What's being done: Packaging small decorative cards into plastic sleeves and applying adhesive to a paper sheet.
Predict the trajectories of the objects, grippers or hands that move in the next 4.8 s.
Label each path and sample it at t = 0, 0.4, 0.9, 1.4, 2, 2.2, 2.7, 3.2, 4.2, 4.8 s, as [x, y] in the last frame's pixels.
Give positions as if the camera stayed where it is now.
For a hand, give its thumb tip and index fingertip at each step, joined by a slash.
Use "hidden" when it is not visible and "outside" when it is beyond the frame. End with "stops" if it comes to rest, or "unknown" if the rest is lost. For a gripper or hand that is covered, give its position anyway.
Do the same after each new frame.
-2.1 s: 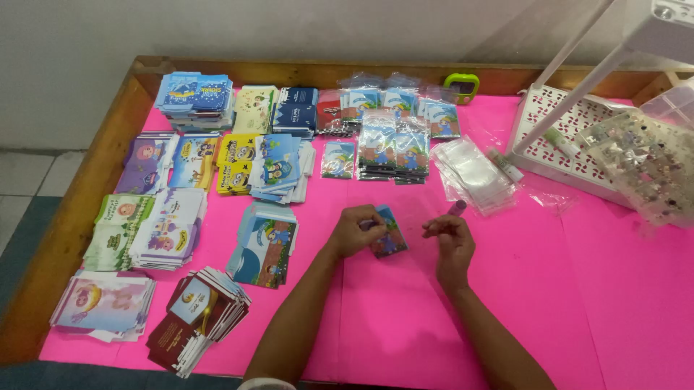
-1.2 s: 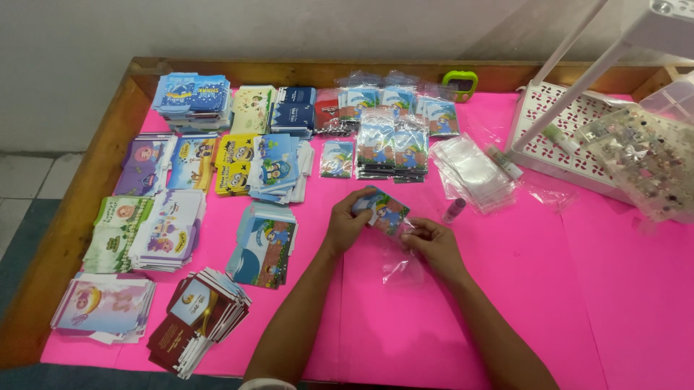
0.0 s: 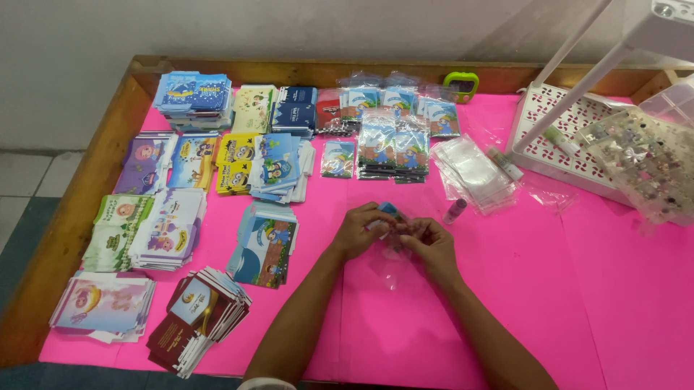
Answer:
blue cartoon card envelope: [387, 217] [385, 215] [393, 212] [371, 201] [380, 209] [383, 211] [383, 212] [383, 212] [385, 226] [387, 229]
clear plastic sleeve: [394, 260] [392, 256] [388, 248] [409, 261] [405, 261] [405, 261] [410, 265] [414, 264] stops
left hand: [391, 225]/[394, 222] [396, 229]/[392, 219] [397, 235]/[394, 214] [368, 203]/[353, 174] [376, 212]/[366, 184] [377, 213]/[369, 186] [375, 213]/[370, 186] [374, 214]/[370, 187] [376, 220]/[384, 197] [382, 226]/[385, 202]
right hand: [397, 238]/[406, 226] [408, 229]/[399, 222] [398, 237]/[396, 225] [404, 240]/[406, 234] [399, 237]/[401, 235] [400, 238]/[403, 236] [404, 239]/[406, 238] [405, 241]/[408, 238] [408, 234]/[406, 232] [407, 236]/[408, 231]

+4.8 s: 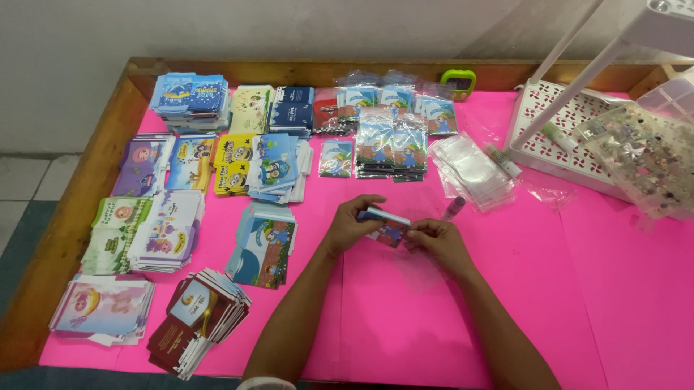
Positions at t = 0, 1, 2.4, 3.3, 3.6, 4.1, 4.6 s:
blue cartoon card envelope: [386, 227] [388, 241] [400, 238] [395, 229] [395, 236] [395, 238] [398, 243]
clear plastic sleeve: [416, 262] [412, 264] [403, 252] [398, 238] stops
left hand: [382, 224]/[385, 200] [390, 231]/[394, 220] [384, 214]/[394, 212] [384, 212]/[387, 202] [386, 216]/[386, 210] [386, 213]/[387, 210] [391, 223]/[391, 219]
right hand: [407, 234]/[408, 229] [405, 240]/[404, 234] [402, 239]/[403, 221] [399, 248]/[396, 237] [397, 248]/[396, 240] [394, 248]/[393, 237] [392, 244]/[391, 231]

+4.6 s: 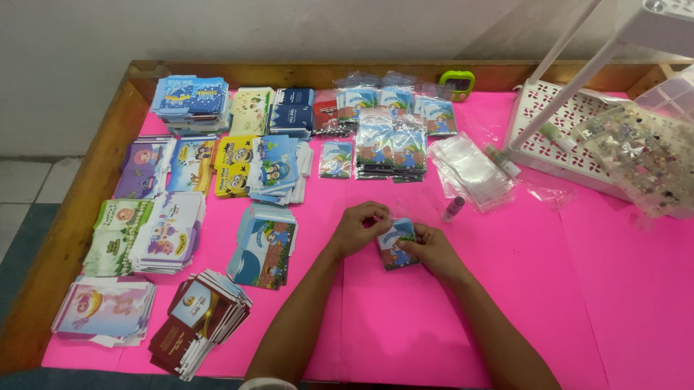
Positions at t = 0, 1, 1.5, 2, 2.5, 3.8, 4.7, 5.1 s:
blue cartoon card envelope: [398, 243] [399, 241] [401, 220] [337, 171] [336, 161] stops
clear plastic sleeve: [397, 236] [398, 235] [400, 214] [337, 168] [336, 158] stops
purple glue stick: [453, 209] [453, 209] [453, 209] [453, 209] [453, 209] [453, 209] [437, 207] [420, 215]
blue cartoon envelope sheet with white back: [265, 251] [265, 251] [265, 251] [265, 251] [265, 251] [264, 246] [394, 243] [394, 242]
left hand: [391, 223]/[390, 220] [386, 222]/[384, 199] [386, 220]/[366, 176] [328, 186]/[316, 167] [327, 170]/[332, 164] [285, 255]/[282, 248] [384, 234]/[390, 209] [378, 223]/[384, 195]
right hand: [391, 245]/[391, 232] [395, 240]/[395, 222] [399, 230]/[400, 223] [400, 231]/[401, 216] [387, 243]/[384, 232] [424, 222]/[473, 199] [435, 216]/[439, 197] [419, 223]/[431, 202]

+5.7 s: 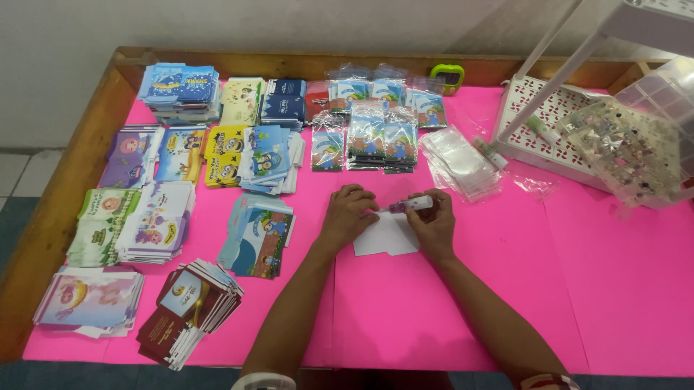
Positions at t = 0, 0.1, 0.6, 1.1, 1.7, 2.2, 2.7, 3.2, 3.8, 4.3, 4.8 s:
purple glue stick: [412, 204] [406, 204] [383, 199] [399, 200] [428, 196] [419, 201] [425, 214] [431, 233] [446, 196] stops
left hand: [377, 216]/[377, 210] [376, 217]/[375, 209] [375, 218]/[373, 214] [376, 218]/[375, 216] [376, 218]/[375, 214] [377, 215]/[393, 205] [391, 221]/[400, 220] [389, 220]/[400, 220] [373, 217]/[389, 205] [389, 214]/[392, 214] [392, 216]/[399, 210]
right hand: [407, 210]/[428, 193] [402, 212]/[419, 194] [384, 206]/[385, 186] [401, 206]/[401, 184] [423, 204]/[435, 178] [412, 208]/[421, 185] [422, 225]/[423, 208] [428, 246]/[425, 229] [441, 208]/[444, 180] [439, 206]/[443, 192] [448, 234]/[448, 222]

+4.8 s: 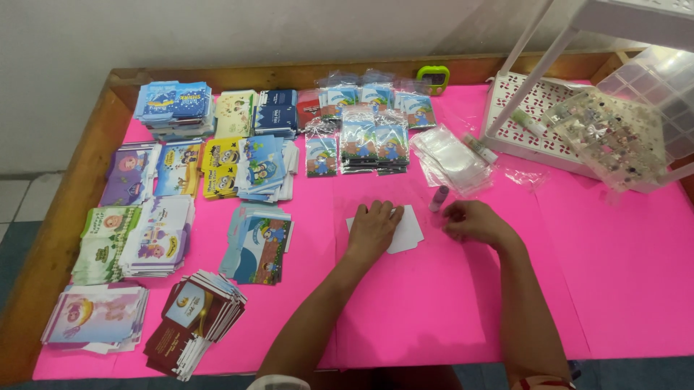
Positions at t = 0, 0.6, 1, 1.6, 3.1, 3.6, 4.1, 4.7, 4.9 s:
blue cartoon envelope sheet with white back: [396, 230] [395, 230] [398, 230] [398, 232] [394, 230] [386, 233] [396, 233] [403, 238] [407, 238]
left hand: [390, 216]/[397, 210] [387, 219]/[389, 217] [392, 221]/[392, 216] [391, 223]/[402, 209] [390, 227]/[395, 222] [385, 222]/[361, 213] [391, 220]/[374, 202] [392, 227]/[394, 211] [404, 234]/[404, 218]
right hand: [445, 231]/[444, 219] [425, 237]/[418, 228] [418, 236]/[408, 221] [427, 233]/[411, 223] [411, 237]/[402, 230] [400, 254]/[401, 224] [408, 248]/[405, 225] [421, 235]/[415, 220] [431, 231]/[420, 219]

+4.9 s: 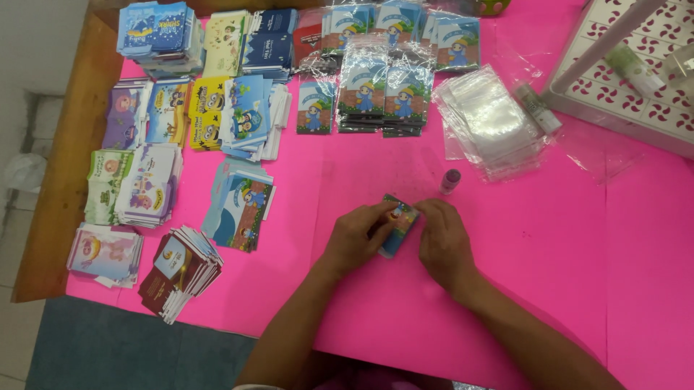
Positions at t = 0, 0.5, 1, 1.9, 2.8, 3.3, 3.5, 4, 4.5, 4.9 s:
purple glue stick: [449, 181] [449, 181] [449, 181] [449, 181] [362, 149] stops
blue cartoon envelope sheet with white back: [396, 227] [390, 232] [388, 235] [389, 240] [427, 205] [428, 194] [423, 175] [428, 179] [427, 181] [423, 185]
clear plastic sleeve: hidden hidden hidden hidden hidden hidden hidden [489, 122] [488, 128] [443, 190]
left hand: [392, 223]/[395, 203] [386, 216]/[390, 203] [379, 228]/[387, 203] [371, 232]/[375, 225] [374, 156]/[365, 147] [442, 203]/[440, 199] [423, 178]/[430, 186] [423, 186]/[434, 177] [425, 179]/[432, 176] [395, 170]/[429, 177]
right hand: [429, 221]/[417, 207] [395, 233]/[401, 220] [394, 234]/[395, 212] [394, 235]/[394, 209] [448, 209]/[444, 208] [449, 208]/[438, 198] [469, 206]/[452, 178] [484, 176]/[486, 171] [492, 167]/[487, 165] [476, 191]/[462, 192]

